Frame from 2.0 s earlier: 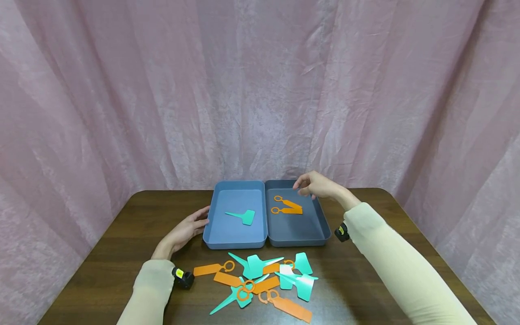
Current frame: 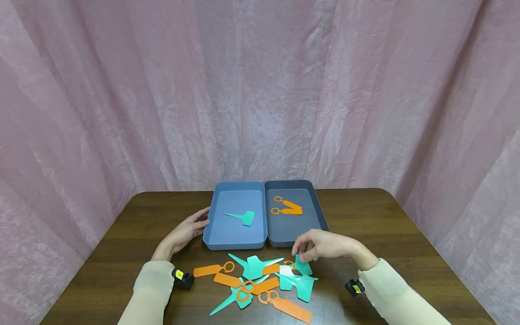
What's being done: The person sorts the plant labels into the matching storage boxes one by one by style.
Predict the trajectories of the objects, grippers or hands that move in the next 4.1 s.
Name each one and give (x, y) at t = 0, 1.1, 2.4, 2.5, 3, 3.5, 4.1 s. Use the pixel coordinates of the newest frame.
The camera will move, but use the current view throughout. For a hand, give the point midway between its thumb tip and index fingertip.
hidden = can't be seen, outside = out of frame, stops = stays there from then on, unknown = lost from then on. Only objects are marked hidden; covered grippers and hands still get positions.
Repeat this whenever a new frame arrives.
green T-shaped plant label: (301, 285) (300, 285) (299, 271) (299, 269) (296, 260) (293, 251) (290, 237)

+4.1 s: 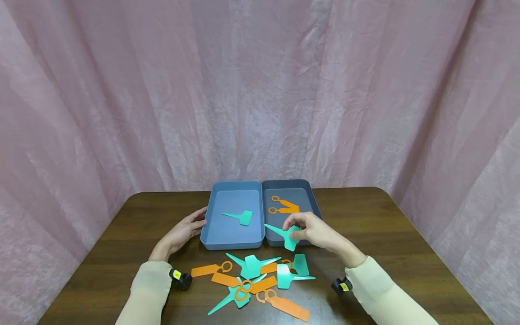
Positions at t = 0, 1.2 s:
green T-shaped plant label: (288, 237) (275, 212)
right hand: (284, 233) (272, 209)

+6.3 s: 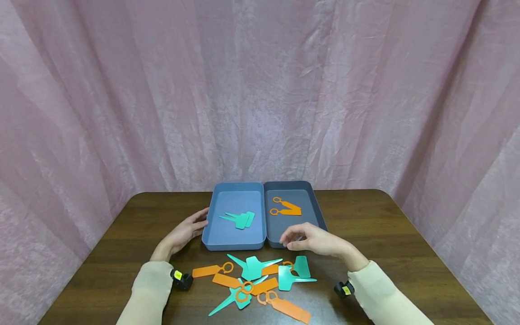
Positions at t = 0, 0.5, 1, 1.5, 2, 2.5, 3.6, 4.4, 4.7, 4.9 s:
green T-shaped plant label: (288, 278) (288, 278) (287, 279) (286, 278) (285, 278) (286, 278) (289, 271) (288, 258) stops
right hand: (281, 244) (281, 257) (278, 268) (278, 272) (277, 276) (280, 271) (282, 260) (283, 248) stops

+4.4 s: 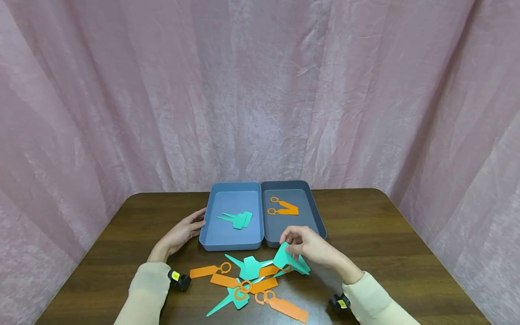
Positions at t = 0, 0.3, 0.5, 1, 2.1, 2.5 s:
green T-shaped plant label: (285, 257) (285, 257) (285, 255) (282, 240) (273, 219) (265, 213)
right hand: (280, 247) (280, 245) (280, 244) (278, 229) (268, 209) (262, 203)

